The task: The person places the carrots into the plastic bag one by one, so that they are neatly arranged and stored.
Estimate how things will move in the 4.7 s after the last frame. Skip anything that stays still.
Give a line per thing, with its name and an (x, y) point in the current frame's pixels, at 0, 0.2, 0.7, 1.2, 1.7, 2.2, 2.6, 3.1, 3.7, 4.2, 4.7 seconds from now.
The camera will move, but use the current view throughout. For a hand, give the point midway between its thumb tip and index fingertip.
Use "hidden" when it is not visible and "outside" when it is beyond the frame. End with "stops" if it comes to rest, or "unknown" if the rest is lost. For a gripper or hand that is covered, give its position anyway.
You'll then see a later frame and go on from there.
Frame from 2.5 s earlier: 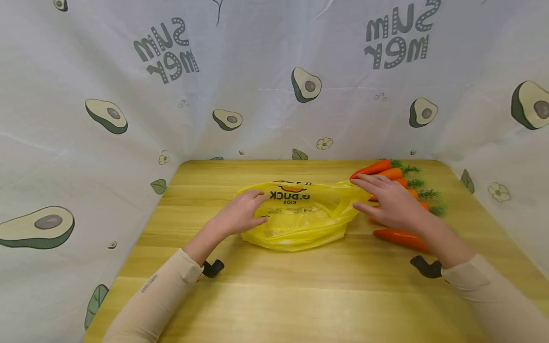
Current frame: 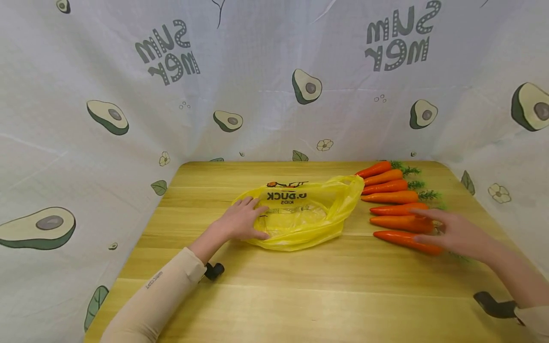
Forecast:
red-orange carrot: (410, 241) (410, 241) (410, 241) (407, 240) (409, 240) (411, 240) (408, 240) (404, 238) (394, 231) (388, 223) (385, 215)
right hand: (423, 226) (426, 228) (427, 237) (428, 242) (428, 244) (429, 246) (429, 245) (427, 243) (417, 236) (410, 226) (402, 215)

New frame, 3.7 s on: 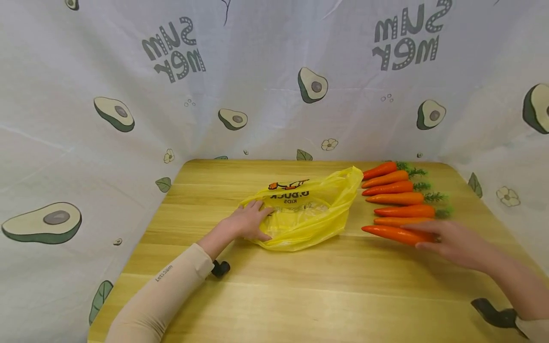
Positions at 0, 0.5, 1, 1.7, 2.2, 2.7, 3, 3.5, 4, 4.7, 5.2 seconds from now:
red-orange carrot: (401, 234) (393, 224) (387, 213) (361, 197) (334, 189) (310, 189) (302, 191) (301, 203) (297, 210) (300, 197) (307, 191)
right hand: (422, 238) (415, 228) (407, 217) (381, 203) (357, 193) (333, 191) (323, 193) (320, 204) (318, 211) (320, 198) (326, 191)

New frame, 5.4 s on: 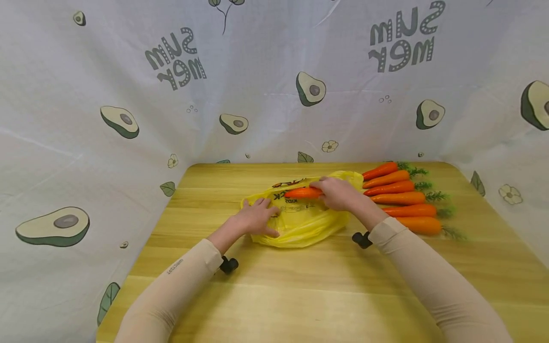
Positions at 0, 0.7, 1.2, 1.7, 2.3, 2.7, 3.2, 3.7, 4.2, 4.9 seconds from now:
red-orange carrot: (307, 192) (313, 190) (320, 193) (314, 196) (308, 191) (305, 194) (300, 194) (297, 195) (297, 195) (293, 197)
right hand: (325, 192) (333, 189) (340, 194) (333, 196) (328, 189) (324, 192) (319, 192) (317, 194) (318, 195) (313, 197)

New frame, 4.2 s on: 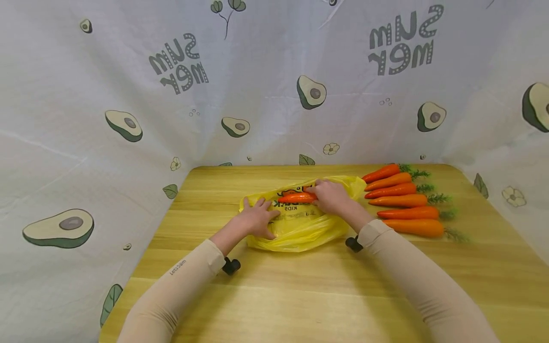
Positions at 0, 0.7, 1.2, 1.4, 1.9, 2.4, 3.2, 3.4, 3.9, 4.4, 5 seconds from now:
right hand: (319, 197) (314, 199) (315, 198) (316, 197) (316, 196) (316, 194) (328, 214) (329, 216) (328, 214) (328, 206) (316, 198)

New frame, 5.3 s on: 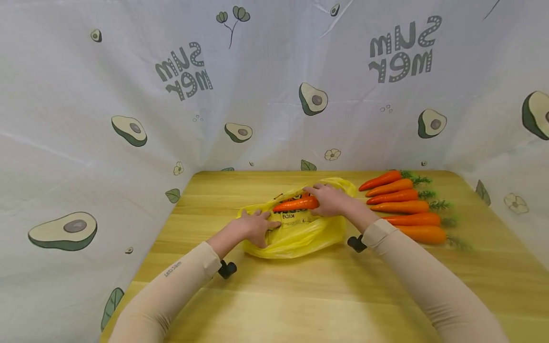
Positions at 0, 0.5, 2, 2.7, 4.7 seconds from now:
right hand: (316, 202) (320, 205) (359, 192) (391, 198) (432, 228)

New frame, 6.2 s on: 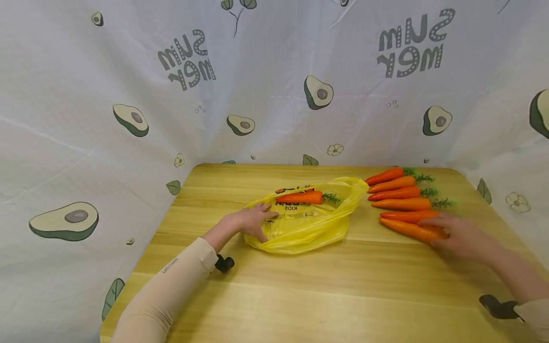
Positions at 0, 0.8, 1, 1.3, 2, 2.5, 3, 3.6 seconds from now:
light orange carrot: (413, 231) (414, 230) (414, 230) (415, 230) (407, 220) (400, 211) (389, 205) (366, 202)
right hand: (436, 236) (438, 233) (437, 234) (438, 234) (434, 225) (425, 215) (413, 211) (388, 207)

